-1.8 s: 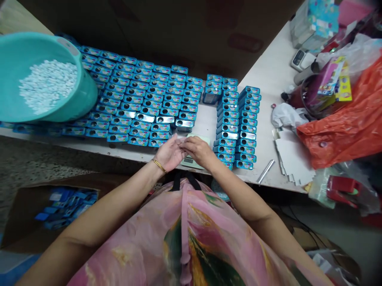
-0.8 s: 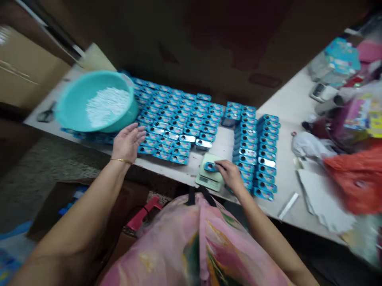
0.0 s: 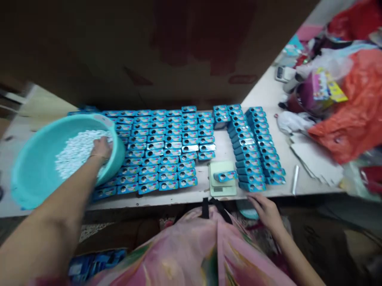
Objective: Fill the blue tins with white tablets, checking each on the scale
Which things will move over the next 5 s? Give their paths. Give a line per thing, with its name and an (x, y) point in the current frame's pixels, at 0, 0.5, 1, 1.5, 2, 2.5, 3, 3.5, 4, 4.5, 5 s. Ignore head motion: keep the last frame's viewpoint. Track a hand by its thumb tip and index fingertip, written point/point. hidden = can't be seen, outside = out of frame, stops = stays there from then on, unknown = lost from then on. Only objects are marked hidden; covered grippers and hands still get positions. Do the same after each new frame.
handful of white tablets: hidden hidden hidden (203, 194) (215, 193) (212, 196) (200, 216) (209, 203) (201, 211) (199, 212) (197, 216)
right hand: (252, 201)/(247, 197) (254, 200)/(249, 196) (247, 189)/(241, 186) (211, 201)/(204, 194) (224, 191)/(220, 190) (223, 200)/(216, 195) (212, 216)/(207, 215) (229, 183)/(226, 182) (243, 172)/(238, 171) (239, 178)/(235, 166) (228, 179)/(222, 170)

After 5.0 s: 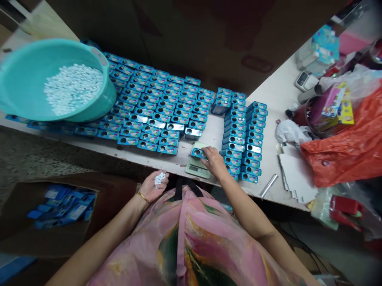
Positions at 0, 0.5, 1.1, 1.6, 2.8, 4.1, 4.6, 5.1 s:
blue tin: (199, 153) (185, 136) (188, 137) stops
blue tin: (221, 106) (221, 106) (221, 106) (213, 110) (205, 156) stops
handful of white tablets: (160, 179) (153, 182) (159, 174) (156, 181) (171, 179) (173, 181) (169, 186) (169, 184)
left hand: (162, 173)/(163, 172) (156, 175)/(157, 173) (163, 169)/(164, 168) (160, 174)/(161, 173) (174, 172)/(178, 171) (174, 173)/(181, 170) (174, 176)/(177, 174) unknown
right hand: (202, 158)/(200, 148) (189, 142)/(187, 132) (213, 122)/(211, 117) (220, 111)/(217, 112) (207, 163)/(201, 156) (204, 160)/(198, 156) (176, 187)/(169, 183) (176, 184)/(173, 183)

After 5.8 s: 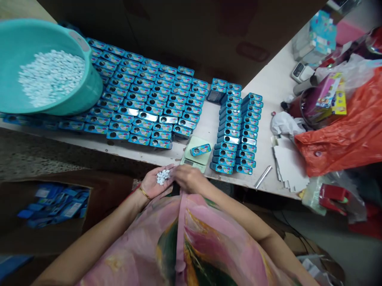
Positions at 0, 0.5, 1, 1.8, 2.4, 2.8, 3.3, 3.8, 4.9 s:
handful of white tablets: (163, 176) (158, 181) (168, 171) (154, 174) (161, 173) (159, 181) (163, 178) (160, 182) (153, 178)
left hand: (166, 168)/(173, 165) (164, 171)/(170, 170) (171, 162)/(177, 159) (155, 166)/(163, 161) (163, 165)/(171, 159) (165, 169)/(174, 164) (165, 169)/(174, 164) (164, 171)/(172, 169) (155, 168)/(162, 164)

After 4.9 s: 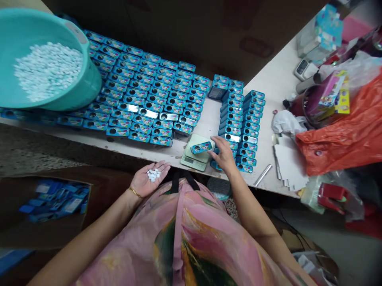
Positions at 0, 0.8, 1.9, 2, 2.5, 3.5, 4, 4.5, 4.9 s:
blue tin: (201, 148) (195, 148) (179, 136) stops
blue tin: (218, 88) (218, 88) (214, 94) (215, 112) (207, 147) (207, 147) (199, 144) (198, 144) (202, 148)
handful of white tablets: (153, 175) (143, 177) hidden hidden (168, 163) (173, 172) (178, 154) (180, 150) (186, 149)
left hand: (155, 166)/(162, 162) (148, 168)/(150, 168) unknown
right hand: (210, 151)/(211, 138) (198, 152)/(194, 142) (221, 96)/(218, 96) (221, 116)/(218, 114) (191, 163)/(189, 157) (190, 166)/(185, 158) (197, 158)/(188, 151) (190, 161)/(179, 157) (209, 154)/(201, 143)

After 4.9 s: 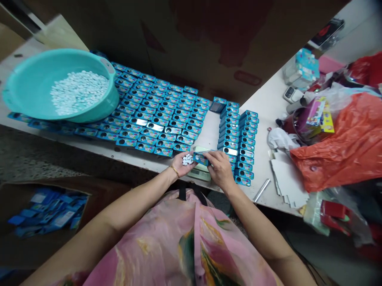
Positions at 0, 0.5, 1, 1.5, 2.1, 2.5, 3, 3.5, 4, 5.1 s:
blue tin: (202, 158) (208, 157) (204, 158) (205, 157) (205, 157) (205, 157) (205, 157) (203, 158) (177, 155) (180, 154)
blue tin: (218, 105) (218, 105) (218, 105) (218, 105) (218, 105) (218, 105) (218, 105) (218, 105) (218, 105) (204, 152)
handful of white tablets: (187, 160) (186, 161) (172, 173) (166, 184) (178, 171) (182, 170) (176, 173) (161, 174) (150, 181) (156, 175)
left hand: (190, 152)/(193, 151) (186, 153)/(189, 151) (173, 167)/(177, 165) (172, 176)/(174, 176) (181, 165)/(184, 163) (183, 164)/(187, 162) (178, 166)/(182, 164) (163, 167)/(166, 165) (153, 174)/(156, 170) (158, 167)/(162, 164)
right hand: (209, 164)/(202, 154) (214, 162)/(212, 153) (207, 167)/(206, 154) (176, 185)/(172, 183) (184, 173)/(180, 170) (202, 160)/(198, 157) (202, 159)/(199, 157) (206, 165)/(207, 153) (179, 160)/(175, 154) (210, 155)/(206, 147)

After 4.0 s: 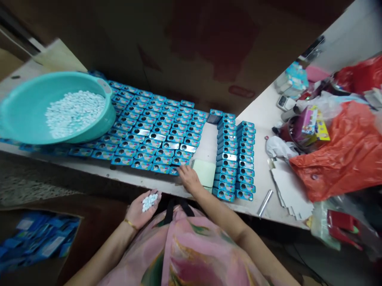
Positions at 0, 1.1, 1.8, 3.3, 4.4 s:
blue tin: (215, 117) (204, 167) (205, 174) stops
handful of white tablets: (149, 202) (156, 196) (165, 211) (166, 195) (169, 203)
left hand: (152, 194)/(155, 190) (157, 187)/(162, 183) (169, 200)/(173, 200) (167, 189)/(173, 184) (174, 194)/(177, 192)
right hand: (179, 177)/(175, 171) (211, 171)/(207, 162) (175, 211)/(172, 209) (200, 193)/(196, 190) (178, 201)/(176, 199)

